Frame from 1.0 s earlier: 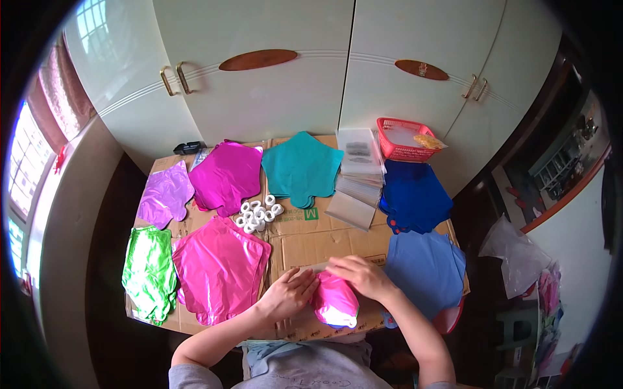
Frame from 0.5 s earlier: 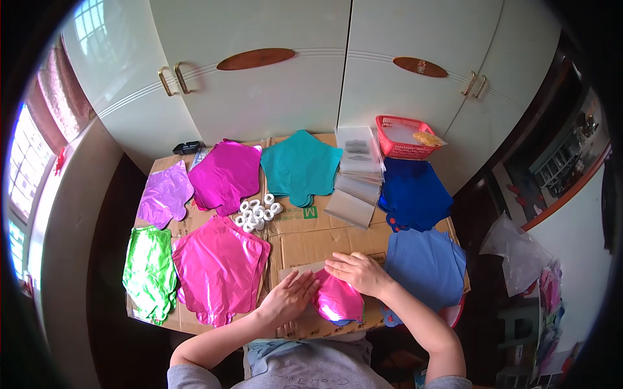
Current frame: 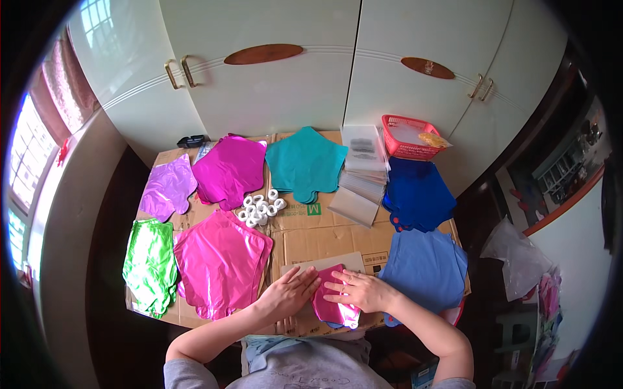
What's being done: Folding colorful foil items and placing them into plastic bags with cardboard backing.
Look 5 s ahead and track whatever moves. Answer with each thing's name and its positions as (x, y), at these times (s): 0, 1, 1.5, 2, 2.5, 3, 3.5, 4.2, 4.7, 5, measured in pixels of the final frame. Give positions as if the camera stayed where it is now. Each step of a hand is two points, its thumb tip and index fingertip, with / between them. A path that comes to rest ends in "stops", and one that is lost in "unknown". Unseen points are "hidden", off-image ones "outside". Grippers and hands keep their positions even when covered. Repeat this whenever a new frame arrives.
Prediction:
pink and blue foil balloon bundle: (335, 297) (332, 320) (330, 301) (326, 297) (325, 296) (327, 298) (333, 291) (336, 295) (332, 299) (330, 299)
left hand: (303, 297)/(318, 278) (307, 338)/(320, 328) (310, 306)/(308, 302) (306, 299)/(302, 297) (307, 295)/(304, 296) (306, 290)/(304, 287) (311, 287)/(308, 281) (313, 287)/(318, 277) (313, 302)/(320, 289) (308, 305)/(319, 289)
right hand: (346, 299)/(325, 295) (350, 333)/(330, 318) (346, 302)/(350, 297) (343, 289)/(340, 288) (342, 292)/(344, 286) (341, 284)/(340, 283) (343, 274)/(343, 272) (346, 273)/(344, 270) (340, 287)/(338, 272) (338, 294)/(336, 279)

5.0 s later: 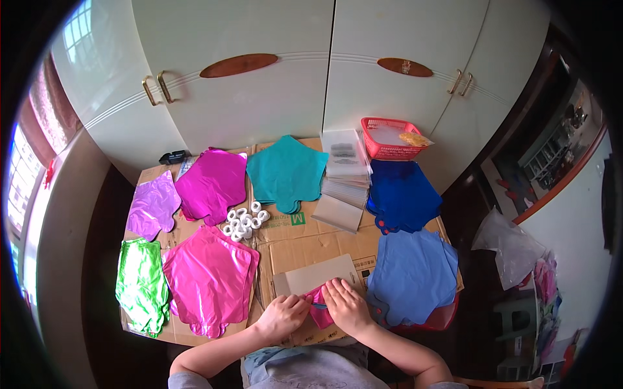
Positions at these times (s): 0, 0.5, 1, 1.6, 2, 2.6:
pink and blue foil balloon bundle: (322, 306) (325, 303) (329, 330) (324, 289) (321, 295) (321, 299)
left hand: (300, 314)/(310, 298) (293, 321)/(302, 303) (284, 323)/(284, 304) (289, 318)/(284, 305) (301, 285)/(301, 283) (303, 282)/(302, 281)
right hand: (329, 301)/(327, 287) (321, 327)/(323, 292) (338, 336)/(330, 324) (325, 281)/(328, 269) (323, 291)/(320, 282) (323, 294)/(319, 287)

